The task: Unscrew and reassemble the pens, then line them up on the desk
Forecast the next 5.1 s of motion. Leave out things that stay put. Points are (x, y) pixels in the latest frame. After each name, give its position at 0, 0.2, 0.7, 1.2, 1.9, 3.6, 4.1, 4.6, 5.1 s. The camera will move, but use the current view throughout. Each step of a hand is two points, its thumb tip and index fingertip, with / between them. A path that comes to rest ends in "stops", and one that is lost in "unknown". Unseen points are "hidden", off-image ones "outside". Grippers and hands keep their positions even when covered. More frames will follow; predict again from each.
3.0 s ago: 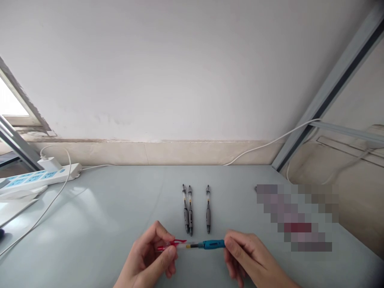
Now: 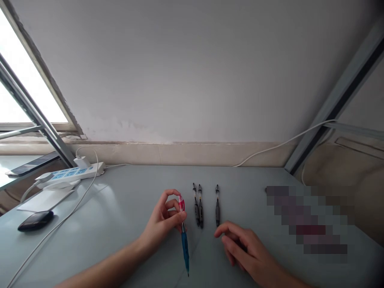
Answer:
blue-grip pen with red clip: (184, 233) (184, 224) (193, 204) stops
gray-grip black pen: (217, 206) (217, 206) (217, 206) (215, 219) (211, 243) (210, 246) (205, 239) stops
left hand: (189, 210)/(181, 197) (189, 205)/(182, 191) (195, 189)/(191, 181) (188, 224)/(190, 217) (188, 233)/(186, 243) (188, 232)/(183, 240) (183, 228)/(178, 237) (181, 231)/(176, 239) (180, 231)/(175, 238)
right hand: (219, 234)/(215, 242) (220, 232)/(216, 242) (227, 223)/(220, 223) unknown

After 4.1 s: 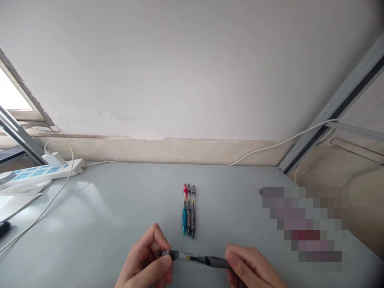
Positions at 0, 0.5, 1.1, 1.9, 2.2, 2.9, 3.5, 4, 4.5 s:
gray-grip black pen: (197, 258) (196, 259) (195, 259) (195, 256) (195, 256) (203, 243) (196, 250) (194, 246) (194, 251)
left hand: (170, 250)/(164, 256) (167, 253)/(162, 260) (166, 253)/(160, 259) (166, 248)/(161, 256) (167, 247)/(160, 255) (160, 234)/(155, 246) (170, 242)/(163, 252) stops

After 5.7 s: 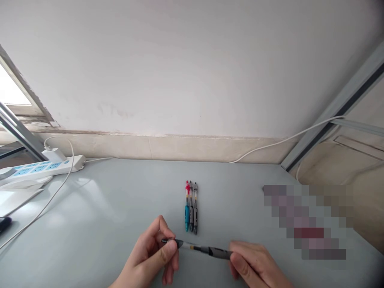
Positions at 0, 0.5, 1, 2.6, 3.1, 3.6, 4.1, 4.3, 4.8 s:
gray-grip black pen: (199, 249) (201, 247) (179, 238) (176, 244) (175, 244) (174, 241) (171, 208) (176, 201) (179, 206)
left hand: (175, 236)/(169, 244) (176, 241)/(173, 249) (178, 220)/(179, 216) (179, 215)/(175, 199) (179, 216)/(174, 198) (178, 213)/(173, 195) (176, 192)/(174, 177) (178, 183)/(178, 177) (178, 224)/(187, 197)
right hand: (220, 245)/(225, 266) (225, 236)/(254, 281) unknown

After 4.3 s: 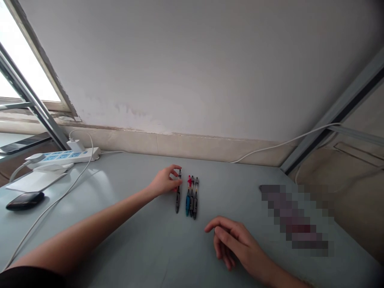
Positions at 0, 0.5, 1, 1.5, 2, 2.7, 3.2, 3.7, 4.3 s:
blue-grip pen with red clip: (188, 195) (188, 195) (191, 197) (203, 200) stops
gray-grip black pen: (179, 191) (182, 194) (187, 198) (200, 202) stops
gray-grip black pen: (192, 196) (192, 196) (194, 197) (205, 201) (208, 202) stops
gray-grip black pen: (196, 198) (196, 198) (198, 198) (208, 202) (212, 203) stops
left hand: (181, 175)/(181, 171) (180, 209)/(189, 187) (189, 228)/(202, 200) (202, 228)/(210, 213) (202, 224)/(210, 212) (194, 222)/(205, 213) (185, 210)/(200, 206) (188, 212)/(201, 208) (188, 217)/(203, 215)
right hand: (212, 225)/(205, 236) (209, 217)/(201, 206) (195, 223)/(185, 204) (214, 236)/(203, 215) (214, 228)/(205, 212) (213, 229)/(207, 213) (215, 226)/(208, 211) stops

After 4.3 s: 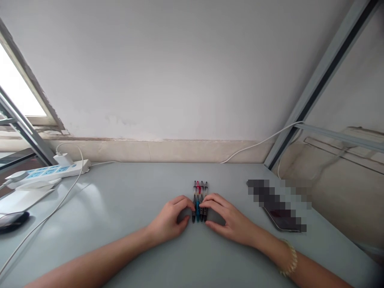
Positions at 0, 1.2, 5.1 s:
gray-grip black pen: (194, 201) (192, 201) (198, 236)
left hand: (183, 217)/(196, 213) (188, 216)/(199, 204) (182, 227)/(170, 237)

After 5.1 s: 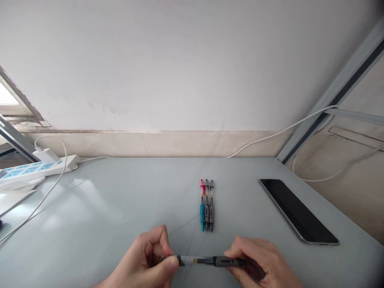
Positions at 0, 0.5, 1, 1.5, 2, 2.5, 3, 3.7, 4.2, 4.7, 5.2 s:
gray-grip black pen: (204, 261) (197, 248) (196, 250) (194, 244) (195, 246) (202, 233) (200, 238) (196, 251) (197, 252) (194, 248) (197, 246)
left hand: (182, 252)/(166, 258) (174, 242)/(162, 251) (169, 240)/(159, 250) (167, 237)/(157, 247) (167, 237)/(157, 246) (157, 226)/(150, 239) (162, 230)/(154, 241) (176, 251)/(163, 255) (175, 249)/(162, 252) (173, 241)/(161, 251) (175, 245)/(165, 252)

